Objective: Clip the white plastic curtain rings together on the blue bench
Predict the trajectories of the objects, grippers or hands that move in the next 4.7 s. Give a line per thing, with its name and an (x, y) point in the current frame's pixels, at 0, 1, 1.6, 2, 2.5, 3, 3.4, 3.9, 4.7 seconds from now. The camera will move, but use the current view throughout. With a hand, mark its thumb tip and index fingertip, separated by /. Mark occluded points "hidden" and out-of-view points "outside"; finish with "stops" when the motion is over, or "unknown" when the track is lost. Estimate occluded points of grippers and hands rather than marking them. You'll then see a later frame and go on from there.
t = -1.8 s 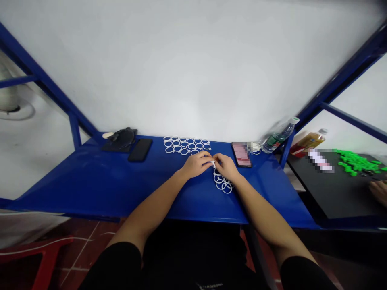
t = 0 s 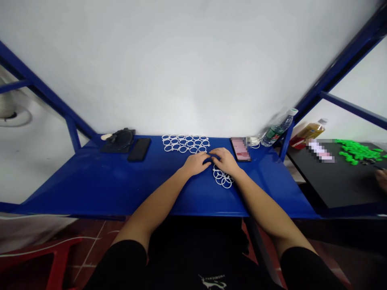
white plastic curtain ring: hidden (211, 168) (208, 161) (210, 164) (211, 166) (207, 163) (206, 164) (204, 158) (208, 159)
white plastic curtain ring: hidden (215, 165) (213, 159) (214, 158) (214, 162) (213, 148) stops
left hand: (209, 163)/(211, 158) (211, 167)/(211, 167) (207, 158)/(209, 159) (210, 160)/(210, 162) (211, 163)/(210, 165) (207, 160)/(209, 159) (207, 161)/(209, 160) (207, 159)/(205, 158) (206, 159)/(210, 157)
right hand: (213, 157)/(208, 154) (217, 162)/(213, 160) (215, 161)/(210, 160) (216, 158)/(209, 157) (217, 160)/(212, 162) (218, 155)/(212, 148) (217, 155)/(212, 150) (210, 161)/(206, 158) (210, 160)/(210, 162)

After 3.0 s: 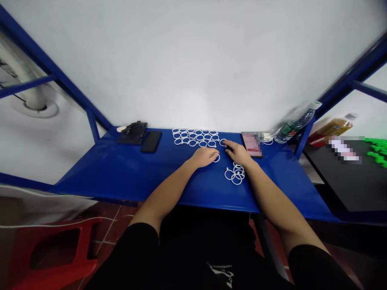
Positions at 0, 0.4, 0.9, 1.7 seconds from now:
right hand: (228, 150)/(222, 142) (226, 150)/(222, 145) (220, 155)/(216, 153) (220, 154)/(220, 156)

